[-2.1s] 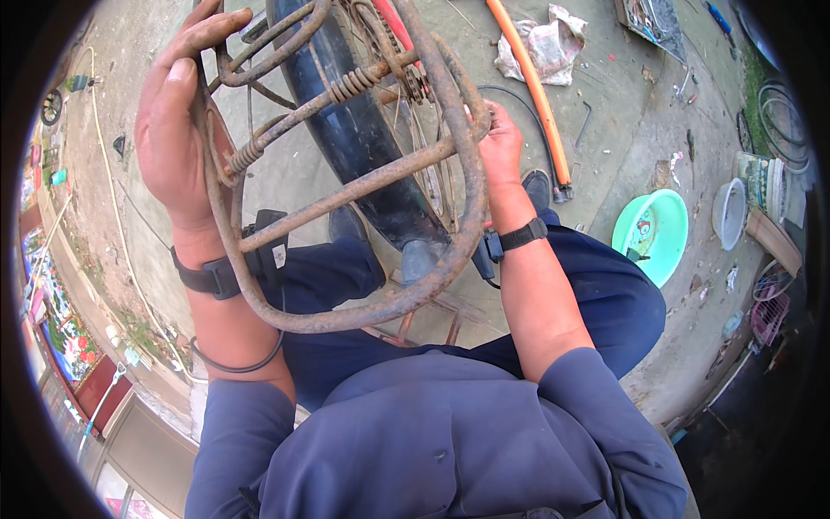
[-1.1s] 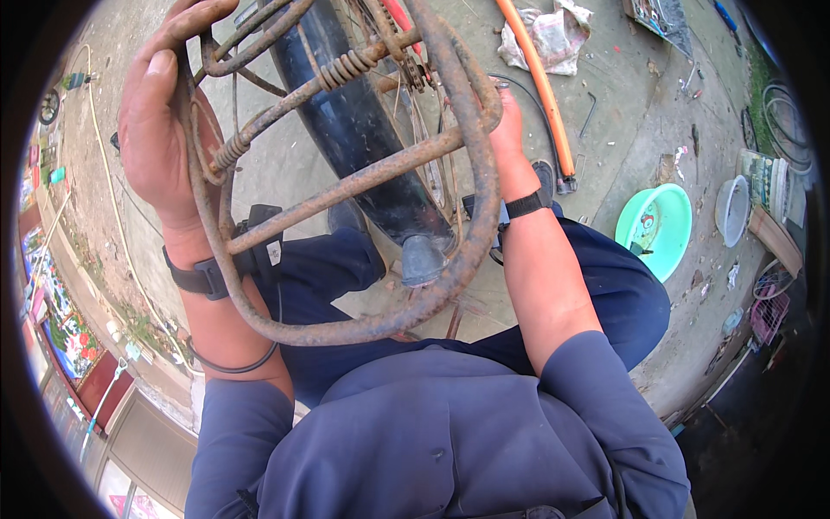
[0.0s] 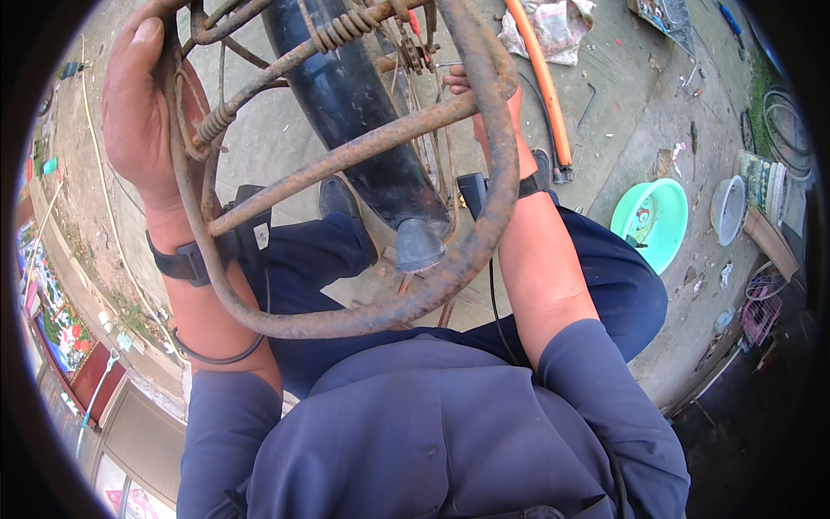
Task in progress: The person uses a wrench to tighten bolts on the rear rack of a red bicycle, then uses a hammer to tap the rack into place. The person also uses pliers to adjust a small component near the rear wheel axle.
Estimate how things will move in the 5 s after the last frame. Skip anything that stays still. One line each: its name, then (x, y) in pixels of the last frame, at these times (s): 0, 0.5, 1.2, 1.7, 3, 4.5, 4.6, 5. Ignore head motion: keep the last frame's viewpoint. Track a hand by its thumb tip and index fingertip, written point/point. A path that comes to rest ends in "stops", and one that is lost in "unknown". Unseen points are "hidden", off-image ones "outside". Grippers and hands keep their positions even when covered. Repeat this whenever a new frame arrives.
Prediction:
small silver wrench: (464, 65) (460, 65) (450, 66) (454, 62) (456, 62) (456, 66) (457, 66) (446, 65)

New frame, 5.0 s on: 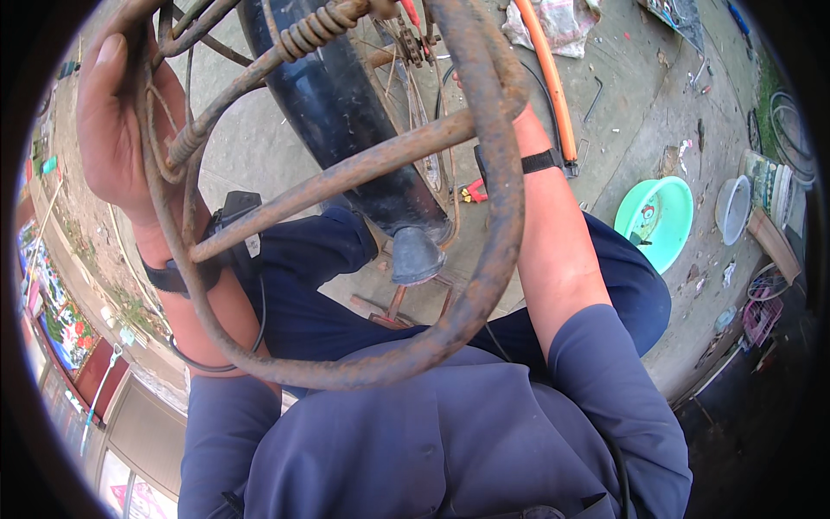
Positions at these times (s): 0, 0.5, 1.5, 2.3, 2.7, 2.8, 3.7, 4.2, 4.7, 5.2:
small silver wrench: (447, 57) (497, 38) (477, 47) (471, 47) (438, 58) (437, 58) (467, 64) (485, 69) (457, 62) (456, 60)
left hand: (112, 62)/outside (114, 54)/outside (108, 46)/outside (128, 43)/outside (116, 44)/outside (113, 43)/outside (111, 45)/outside (117, 42)/outside (106, 50)/outside (105, 52)/outside
right hand: (479, 46)/(467, 49) (475, 40)/(466, 45) (478, 41)/(467, 47) (467, 42)/(457, 49) (461, 54)/(455, 59) (456, 57)/(451, 61) (469, 59)/(461, 66) (468, 70)/(470, 64) (456, 64)/(455, 60) (455, 63)/(456, 60)

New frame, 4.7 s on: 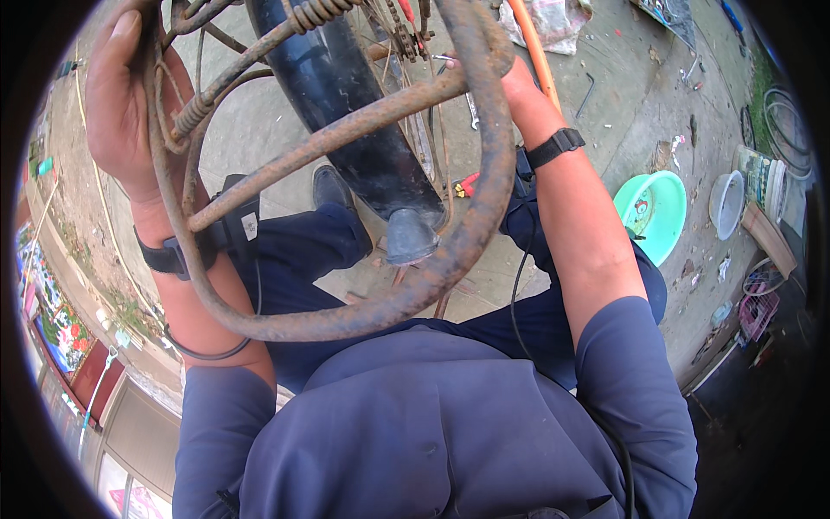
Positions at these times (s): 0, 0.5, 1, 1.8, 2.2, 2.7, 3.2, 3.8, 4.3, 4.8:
small silver wrench: (450, 58) (449, 56) (445, 56) (499, 42) (440, 53) (454, 53) (455, 64) (457, 66) (466, 71) (466, 65)
left hand: (116, 33)/outside (115, 33)/outside (116, 39)/outside (118, 35)/outside (131, 30)/outside (135, 32)/outside (122, 31)/outside (115, 43)/outside stops
right hand: (449, 60)/(448, 56) (448, 58)/(449, 56) (444, 57)/(445, 53) (483, 38)/(468, 40) (487, 40)/(469, 45) (480, 47)/(464, 47) (469, 65)/(457, 58) (462, 66)/(453, 58) (459, 67)/(452, 59) (466, 60)/(457, 55)

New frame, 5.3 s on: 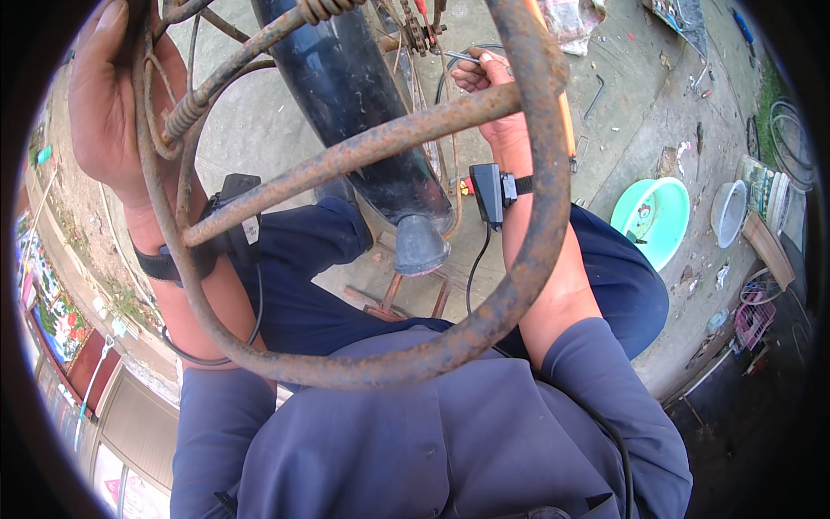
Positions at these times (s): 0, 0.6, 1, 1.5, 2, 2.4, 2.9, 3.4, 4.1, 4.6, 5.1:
red bicycle with rusty rear rack: (339, 92) (339, 92) (335, 86) (341, 58) (323, 44) (325, 49) (318, 43) (318, 33) (328, 39) (330, 37) (326, 22)
small silver wrench: (472, 58) (468, 59) (448, 53) (464, 59) (465, 61) (463, 63) (503, 111) (503, 104) (500, 112) (497, 118) (493, 124)
right hand: (485, 56)/(471, 52) (488, 59)/(472, 55) (492, 53)/(474, 51) (489, 60)/(472, 57) (488, 63)/(469, 58) (488, 65)/(469, 60) (490, 105)/(491, 104) (472, 95)/(477, 92) (433, 35)/(424, 27) (479, 142)/(480, 133) (461, 156)/(469, 146)

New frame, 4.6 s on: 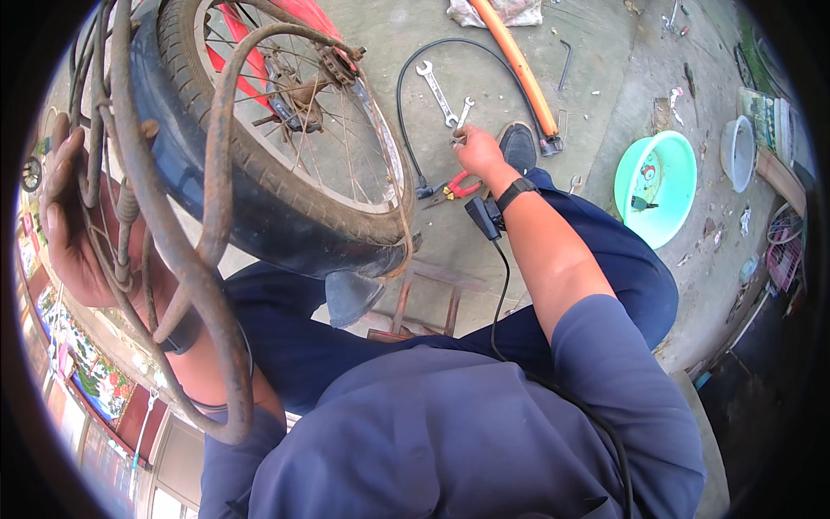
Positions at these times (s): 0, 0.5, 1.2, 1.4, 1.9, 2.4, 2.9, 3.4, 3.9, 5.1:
red bicycle with rusty rear rack: (240, 110) (231, 109) (229, 57) (226, 61) (227, 62) (226, 51) (221, 47) (216, 45) (238, 1) outside
left hand: (49, 215)/(63, 140) (53, 219)/(65, 157) (65, 232)/(83, 197) (67, 234)/(86, 205) (69, 234)/(86, 201) (67, 224)/(81, 177) unknown
right hand: (455, 143)/(455, 133) (440, 161)/(447, 148) (314, 5)/(304, 31) outside/(309, 15) outside/(316, 20) outside/(403, 13) (567, 8)/(561, 10) (632, 177)/(630, 174) (563, 232)/(564, 225) (545, 204)/(550, 197)

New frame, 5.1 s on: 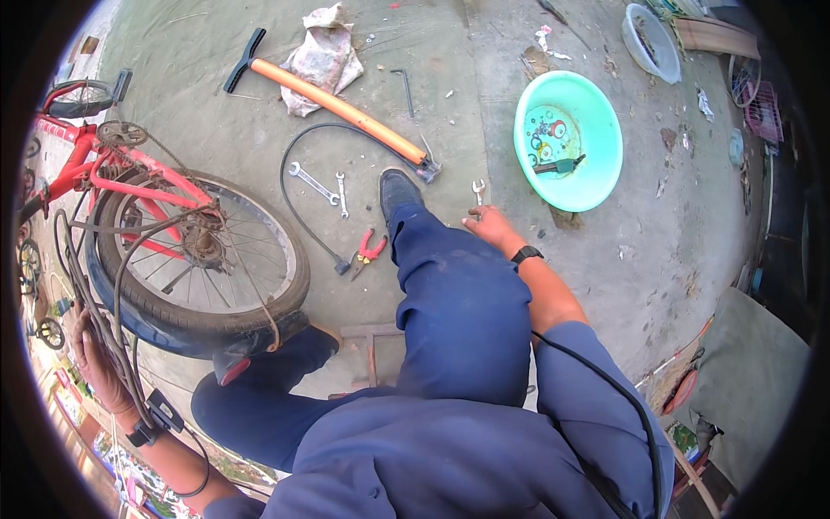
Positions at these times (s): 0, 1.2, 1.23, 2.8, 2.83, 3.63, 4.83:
red bicycle with rusty rear rack: (130, 188) (119, 184) (118, 182) (119, 188) (119, 188) (119, 188) (71, 170)
left hand: (84, 331)/(85, 309) (117, 360)/(109, 340) (118, 359)/(110, 340) (371, 421)/(371, 415) (373, 418)/(374, 412) (217, 408)/(215, 403) (194, 412)/(167, 368)
right hand: (464, 222)/(472, 212) (534, 273)/(537, 265) (536, 280)/(538, 272) (54, 274)/(49, 224) (57, 272)/(53, 224) (152, 381)/(125, 349) (556, 403)/(565, 379)

